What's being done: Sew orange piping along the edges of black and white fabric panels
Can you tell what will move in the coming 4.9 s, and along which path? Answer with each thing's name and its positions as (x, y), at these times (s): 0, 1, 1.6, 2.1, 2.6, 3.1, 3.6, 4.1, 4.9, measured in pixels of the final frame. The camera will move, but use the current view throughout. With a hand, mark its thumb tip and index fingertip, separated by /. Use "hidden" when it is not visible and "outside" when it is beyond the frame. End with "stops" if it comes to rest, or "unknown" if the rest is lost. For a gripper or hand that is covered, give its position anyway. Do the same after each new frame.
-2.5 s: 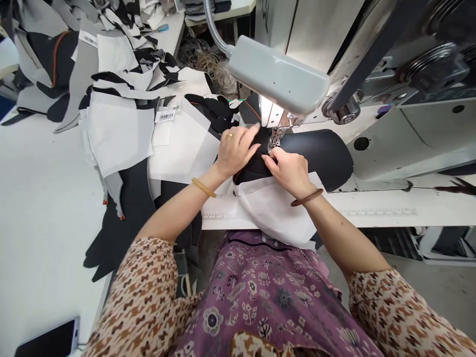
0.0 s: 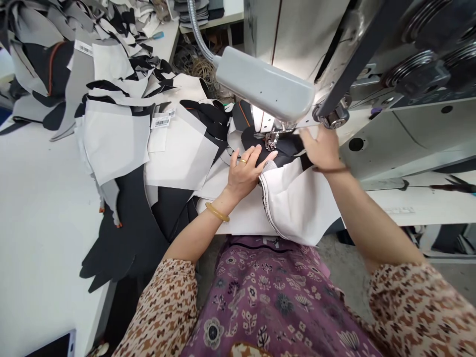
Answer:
long black and white fabric panel: (296, 190) (324, 199) (323, 204) (307, 188) (308, 188) (306, 192) (299, 191) (306, 192) (302, 188)
left hand: (263, 165)/(274, 153) (265, 166)/(273, 152) (275, 170)/(272, 166) (269, 168)/(274, 169) (266, 161)/(273, 160) (270, 160)/(266, 165) (268, 158)/(271, 155) (270, 159)/(273, 160) (267, 162)/(273, 160)

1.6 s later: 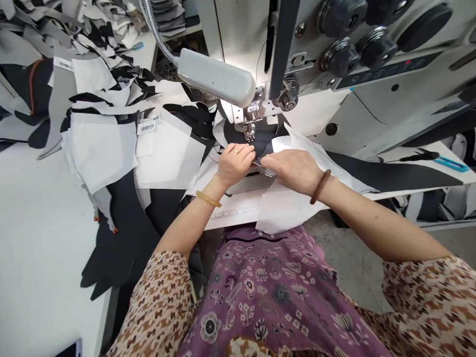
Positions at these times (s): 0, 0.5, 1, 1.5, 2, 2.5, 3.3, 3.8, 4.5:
long black and white fabric panel: (301, 183) (286, 171) (286, 170) (285, 175) (279, 175) (284, 174) (282, 172) (293, 159) (291, 184)
left hand: (256, 159)/(254, 156) (252, 158)/(256, 159) (246, 152)/(254, 150) (250, 150)/(248, 156) (249, 149)/(252, 146) (249, 149)/(254, 151) (248, 153)/(254, 151) (251, 152)/(248, 157) (256, 156)/(252, 157)
right hand: (277, 165)/(269, 169) (282, 164)/(275, 173) (271, 154)/(270, 162) (267, 178)/(279, 173) (274, 142)/(269, 147) (273, 151)/(275, 160) (270, 149)/(273, 160) (263, 162)/(266, 170) (282, 172)/(284, 165)

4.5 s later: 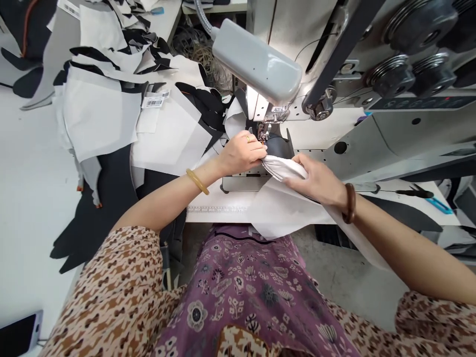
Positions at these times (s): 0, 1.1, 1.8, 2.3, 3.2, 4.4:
long black and white fabric panel: (294, 193) (325, 179) (318, 172) (307, 179) (327, 182) (303, 191)
left hand: (265, 157)/(261, 157) (261, 159)/(266, 156) (258, 152)/(265, 148) (265, 146)/(258, 147) (259, 152)/(260, 152) (270, 147)/(262, 147)
right hand: (288, 180)/(291, 174) (281, 172)/(277, 178) (285, 162)/(280, 169) (287, 147)/(287, 150) (278, 168)/(275, 170) (292, 151)/(288, 147)

